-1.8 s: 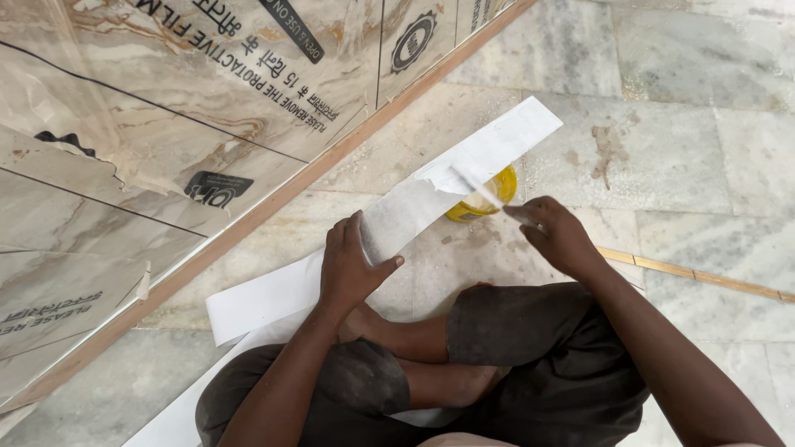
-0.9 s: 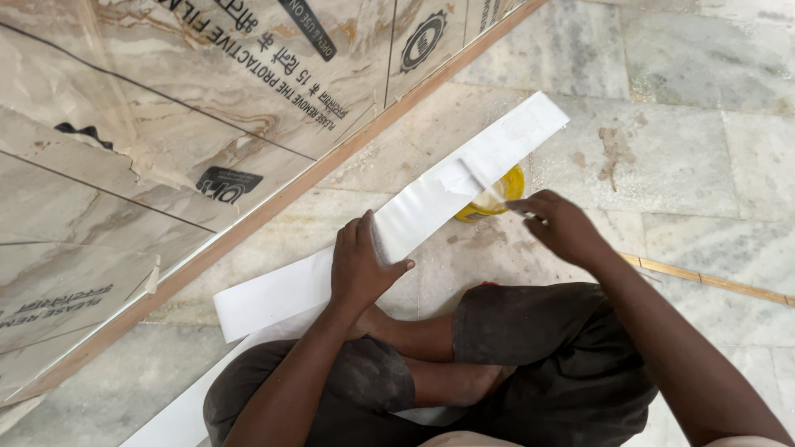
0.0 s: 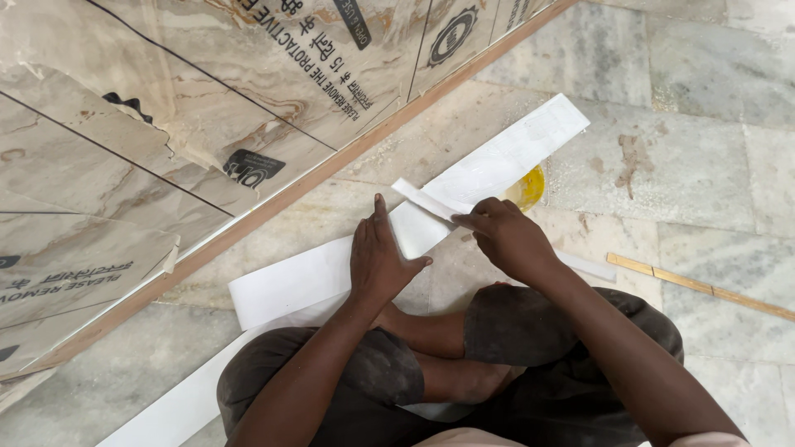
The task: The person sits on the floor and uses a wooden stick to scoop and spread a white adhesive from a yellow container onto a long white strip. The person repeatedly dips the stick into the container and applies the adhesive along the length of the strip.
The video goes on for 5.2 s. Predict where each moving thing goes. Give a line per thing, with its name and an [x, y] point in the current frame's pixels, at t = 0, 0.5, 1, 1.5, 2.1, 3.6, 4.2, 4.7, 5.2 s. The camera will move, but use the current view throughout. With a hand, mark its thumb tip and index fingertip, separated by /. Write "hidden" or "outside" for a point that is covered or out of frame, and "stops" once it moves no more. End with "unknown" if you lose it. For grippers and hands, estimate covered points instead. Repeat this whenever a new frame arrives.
flat gold and white spreading stick: [497, 232] [512, 240] [515, 228] [580, 210] [568, 206] [595, 177] [587, 177] [538, 201] [545, 206]
right hand: [481, 237]/[459, 220] [491, 238]/[474, 218] [500, 223]/[477, 208] [562, 204]/[545, 183] [545, 213]/[526, 190] [590, 174]/[587, 159] [584, 177]/[582, 165] [538, 206]/[540, 187] [543, 209]/[546, 194]

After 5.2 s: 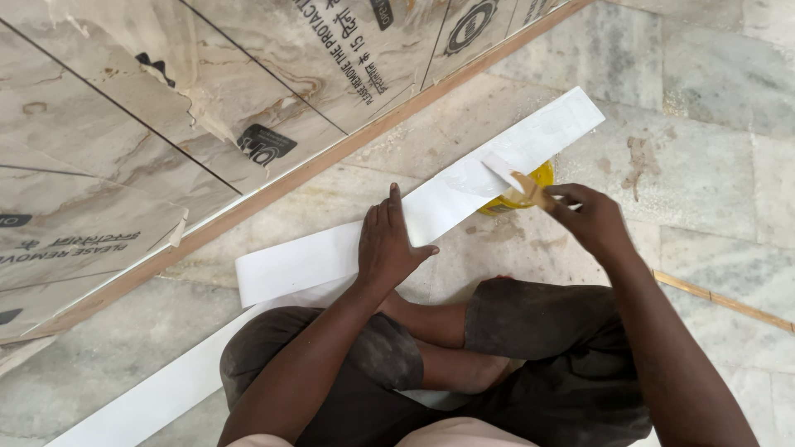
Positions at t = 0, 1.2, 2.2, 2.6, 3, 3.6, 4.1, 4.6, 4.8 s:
flat gold and white spreading stick: [549, 204] [612, 156] [602, 199] [620, 212] [581, 209] [655, 225] [632, 150] [607, 153] [600, 164]
long white laminate strip: [435, 209] [447, 167] [445, 175] [448, 189] [444, 192] [443, 191] [458, 162] stops
white peel-off backing film: [298, 264] [318, 244] [318, 247] [317, 254] [316, 257] [317, 257] [343, 242] [354, 228] [355, 228]
left hand: [436, 252]/[390, 185] [437, 231]/[374, 167] [440, 235]/[382, 174] [442, 240]/[392, 179] [447, 238]/[396, 176] [448, 235]/[394, 174] [447, 228]/[384, 172] stops
right hand: [547, 206]/[551, 192] [550, 170]/[550, 173] [581, 191]/[576, 189] [623, 205]/[613, 203] [570, 214]/[564, 199] [620, 227]/[602, 202] [561, 164]/[558, 161] [544, 174]/[540, 176] [533, 174]/[529, 174]

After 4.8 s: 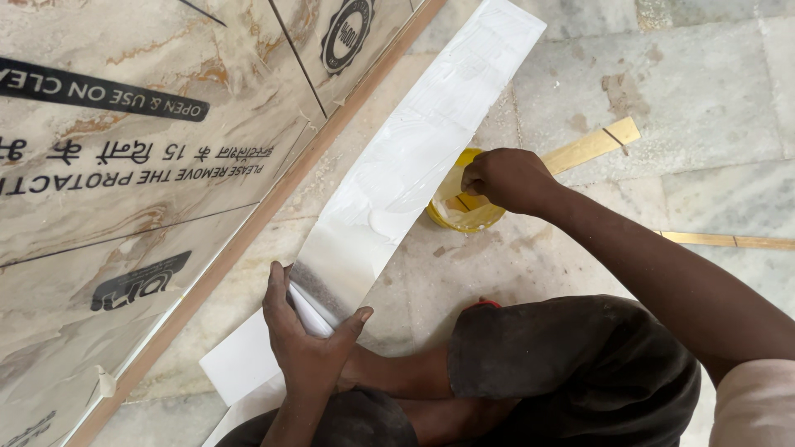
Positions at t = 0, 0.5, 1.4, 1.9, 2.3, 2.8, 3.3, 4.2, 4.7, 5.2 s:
flat gold and white spreading stick: [553, 163] [577, 199] [502, 274] [564, 260] [547, 254] [453, 310] [451, 307] [542, 233] [569, 197] [573, 240]
long white laminate strip: [366, 217] [372, 222] [360, 273] [359, 276] [357, 274] [354, 274] [355, 275] [356, 266] stops
white peel-off backing film: [244, 356] [241, 365] [229, 381] [229, 383] [226, 383] [226, 381] [226, 380] [222, 378] [227, 378] [229, 375]
left hand: [367, 313]/[271, 269] [376, 307]/[286, 262] [384, 311]/[299, 263] [382, 313]/[298, 267] [381, 312]/[296, 266] [381, 312]/[289, 269] stops
right hand: [474, 190]/[472, 188] [546, 190]/[542, 187] [478, 284]/[459, 268] [516, 280]/[489, 257] [518, 256]/[503, 239] [434, 306]/[413, 290] [421, 309]/[396, 288] [489, 228]/[468, 205] [528, 186]/[508, 167] [524, 220]/[507, 206]

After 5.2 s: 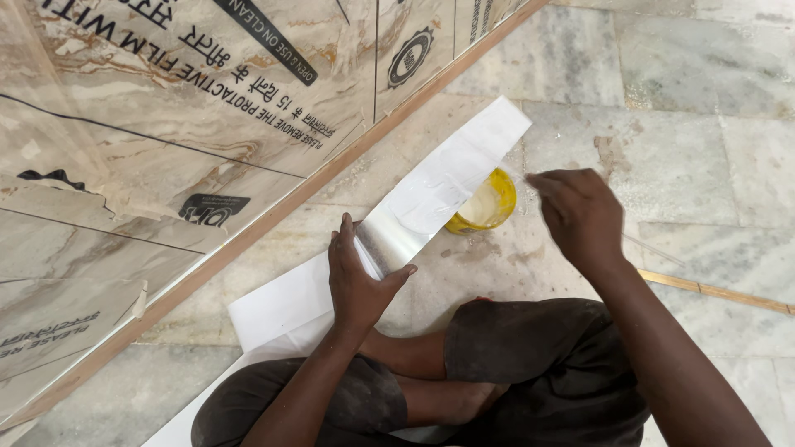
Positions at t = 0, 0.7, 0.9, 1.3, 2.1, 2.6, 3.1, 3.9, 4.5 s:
flat gold and white spreading stick: [578, 209] [533, 217] [546, 184] [558, 226] [512, 267] [582, 211] [555, 216] [622, 137] [626, 138]
long white laminate strip: [400, 223] [402, 219] [405, 215] [400, 211] [400, 212] [402, 213] [406, 212] [414, 215] [413, 216]
right hand: [540, 194]/[529, 180] [520, 216]/[516, 196] [542, 189]/[538, 171] [534, 226]/[525, 202] [484, 260]/[470, 240] [544, 204]/[535, 186] [525, 212]/[511, 190] [599, 121]/[595, 107] [606, 128]/[603, 113]

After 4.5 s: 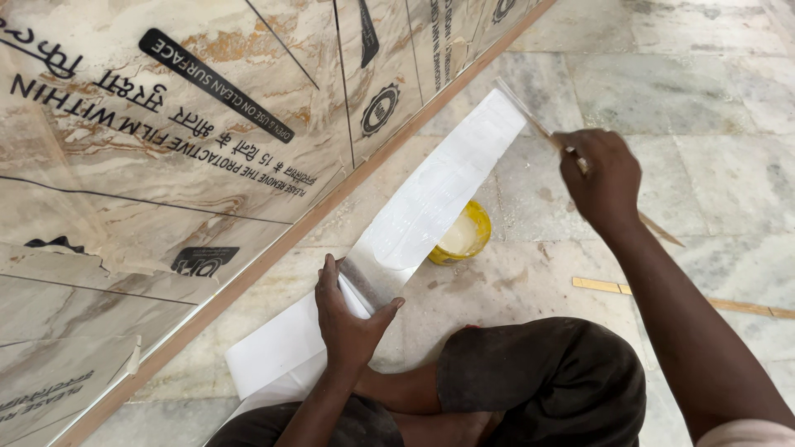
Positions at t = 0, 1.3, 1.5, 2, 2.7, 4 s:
flat gold and white spreading stick: [581, 164] [607, 143] [573, 145] [584, 173] [487, 265] [619, 277]
long white laminate strip: [391, 248] [393, 249] [393, 251] [398, 246] [407, 233] [419, 209]
white peel-off backing film: [276, 345] [277, 348] [280, 344] [279, 343] [274, 346] [289, 324]
left hand: [401, 302]/[326, 257] [400, 306]/[325, 261] [399, 305]/[323, 261] [404, 305]/[330, 258] [404, 297]/[327, 250] [424, 276]/[353, 225]
right hand: [562, 155]/[557, 142] [567, 131]/[556, 119] [535, 142]/[523, 134] [552, 159]/[542, 148] [466, 257]/[450, 238] [617, 289]/[632, 286]

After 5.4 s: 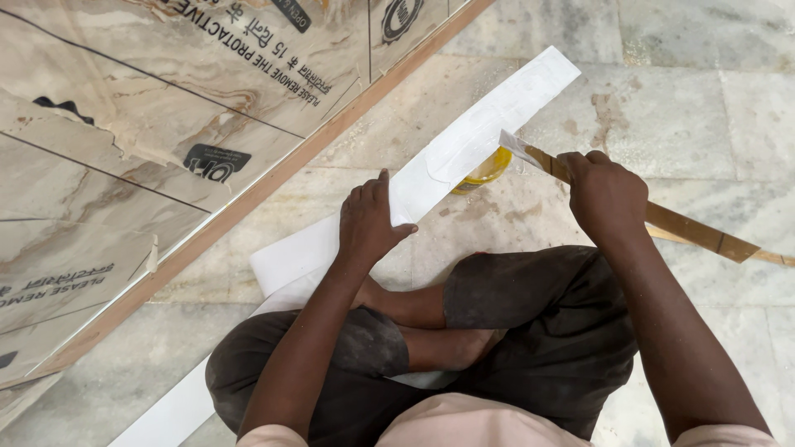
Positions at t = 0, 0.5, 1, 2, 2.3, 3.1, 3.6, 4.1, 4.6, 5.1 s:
flat gold and white spreading stick: [621, 201] [619, 133] [597, 106] [544, 100] hidden hidden [603, 135] [568, 155] [626, 135] [677, 171]
long white laminate strip: [422, 184] [423, 184] [390, 211] [390, 211] [390, 211] [390, 211] [402, 196] [403, 196] [401, 200] [408, 185]
white peel-off backing film: [296, 257] [292, 254] [310, 265] [172, 384] outside [134, 416] stops
left hand: [414, 232]/[381, 172] [399, 239]/[386, 193] [295, 287]/[283, 259] [77, 439]/[78, 434] outside outside [365, 283]/[335, 215] [372, 267]/[340, 207] [375, 264]/[346, 205] [395, 238]/[358, 177]
right hand: [577, 173]/[564, 157] [543, 137]/[533, 135] [525, 122]/[526, 124] [529, 106]/[530, 106] unknown

